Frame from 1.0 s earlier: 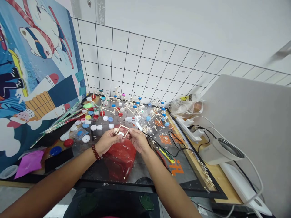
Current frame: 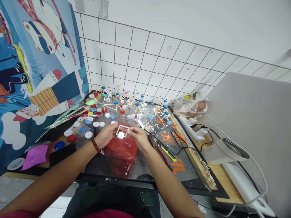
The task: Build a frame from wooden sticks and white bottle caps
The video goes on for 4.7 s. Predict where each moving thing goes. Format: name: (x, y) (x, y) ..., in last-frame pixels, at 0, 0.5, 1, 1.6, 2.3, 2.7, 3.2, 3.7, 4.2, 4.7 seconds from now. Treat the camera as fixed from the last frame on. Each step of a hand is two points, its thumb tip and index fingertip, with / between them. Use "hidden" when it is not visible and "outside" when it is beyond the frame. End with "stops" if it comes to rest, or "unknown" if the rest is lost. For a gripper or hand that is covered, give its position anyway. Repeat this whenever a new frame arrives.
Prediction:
wooden stick frame with white bottle caps: (122, 132) (121, 133) (121, 133) (120, 132) (123, 128) (123, 127) (125, 126) (123, 124) (125, 128) (125, 126)
left hand: (120, 123)/(122, 128) (121, 126)/(120, 128) (121, 124)/(120, 129) (120, 123)/(121, 128) (125, 132)/(125, 128) (125, 131)/(124, 127) (127, 135)/(123, 123) (121, 125)/(122, 125) stops
right hand: (127, 131)/(128, 132) (126, 133)/(126, 134) (128, 130)/(127, 132) (127, 130)/(126, 131) (131, 128)/(130, 129) (129, 129)/(128, 129) (129, 128)/(129, 129) (132, 126)/(130, 125) (131, 127)/(129, 128) (130, 127)/(128, 127)

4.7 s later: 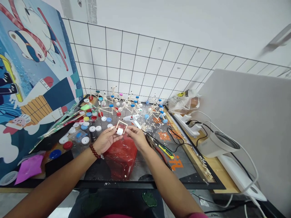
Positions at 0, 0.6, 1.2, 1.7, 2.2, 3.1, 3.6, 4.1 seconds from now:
wooden stick frame with white bottle caps: (121, 128) (119, 135) (121, 133) (123, 133) (121, 137) (119, 139) (122, 129) (121, 131)
left hand: (118, 129)/(119, 127) (121, 132)/(121, 129) (120, 131)/(120, 128) (119, 131)/(118, 131) (120, 134)/(121, 133) (118, 135)/(120, 135) (123, 135)/(121, 129) (120, 136)/(121, 130)
right hand: (126, 129)/(125, 129) (122, 134)/(122, 136) (124, 131)/(124, 134) (126, 130)/(126, 133) (122, 133)/(120, 136) (120, 136)/(119, 138) (127, 128)/(126, 130) (128, 127)/(126, 126)

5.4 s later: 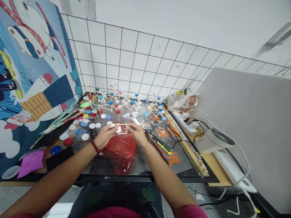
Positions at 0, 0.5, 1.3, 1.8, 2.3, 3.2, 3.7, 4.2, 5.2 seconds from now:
wooden stick frame with white bottle caps: (121, 129) (121, 129) (121, 127) (121, 128) (120, 129) (114, 119) (111, 118) (108, 117) (111, 119)
left hand: (120, 128)/(121, 126) (120, 128)/(121, 126) (119, 127)/(121, 124) (118, 127)/(119, 125) (118, 127)/(119, 125) (115, 125)/(110, 118) (106, 119)/(108, 120) (105, 121)/(108, 120) (113, 123)/(108, 118)
right hand: (125, 127)/(124, 128) (125, 128)/(124, 128) (127, 124)/(124, 127) (124, 128)/(125, 131) (124, 128)/(125, 131) (131, 121)/(133, 120) (133, 121)/(134, 118) unknown

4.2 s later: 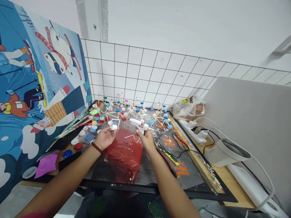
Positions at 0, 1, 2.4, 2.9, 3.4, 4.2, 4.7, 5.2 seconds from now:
wooden stick frame with white bottle caps: (115, 124) (118, 126) (127, 134) (126, 139) (127, 135) (128, 132) (125, 138) (125, 138)
left hand: (113, 128)/(115, 127) (120, 130)/(115, 125) (127, 141)/(126, 134) (126, 136)/(125, 136) (120, 130)/(119, 131) (125, 136)/(124, 136) (122, 133)/(120, 132) (119, 128)/(121, 131)

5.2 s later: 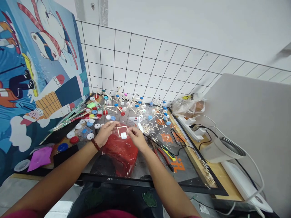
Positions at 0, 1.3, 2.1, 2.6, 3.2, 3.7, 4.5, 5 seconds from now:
wooden stick frame with white bottle caps: (123, 132) (124, 126) (125, 127) (124, 127) (119, 121) (125, 127) (119, 121) (125, 130)
left hand: (117, 122)/(119, 126) (125, 133)/(122, 125) (125, 133)/(122, 124) (124, 132)/(121, 125) (121, 127)/(116, 122) (124, 133)/(122, 128) (120, 127)/(116, 122) (123, 134)/(124, 129)
right hand: (127, 131)/(127, 134) (131, 126)/(129, 127) (129, 128)/(129, 130) (130, 131)/(125, 126) (130, 128)/(130, 130) (131, 132)/(125, 127) (135, 124)/(135, 126) (128, 132)/(124, 127)

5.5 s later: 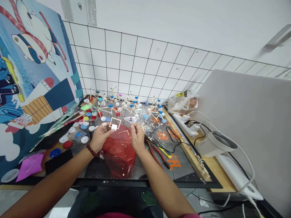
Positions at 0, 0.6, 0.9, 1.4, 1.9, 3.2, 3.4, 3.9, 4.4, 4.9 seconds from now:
wooden stick frame with white bottle caps: (115, 124) (122, 128) (123, 126) (117, 126) (116, 127) (118, 129) (119, 130) (115, 125) (115, 125) (112, 123)
left hand: (116, 130)/(112, 125) (118, 132)/(116, 132) (97, 117)/(96, 120) (118, 133)/(115, 125) (113, 130)/(117, 127) (115, 131)/(118, 127) (116, 132)/(119, 127) (114, 129)/(115, 124) (113, 128)/(113, 123) (114, 129)/(106, 118)
right hand: (131, 127)/(128, 129) (125, 127)/(125, 132) (125, 127)/(125, 131) (121, 130)/(120, 129) (130, 124)/(129, 130) (123, 128)/(122, 128) (120, 131)/(117, 128) (126, 131)/(126, 134) (120, 131)/(122, 136) (121, 136)/(124, 134)

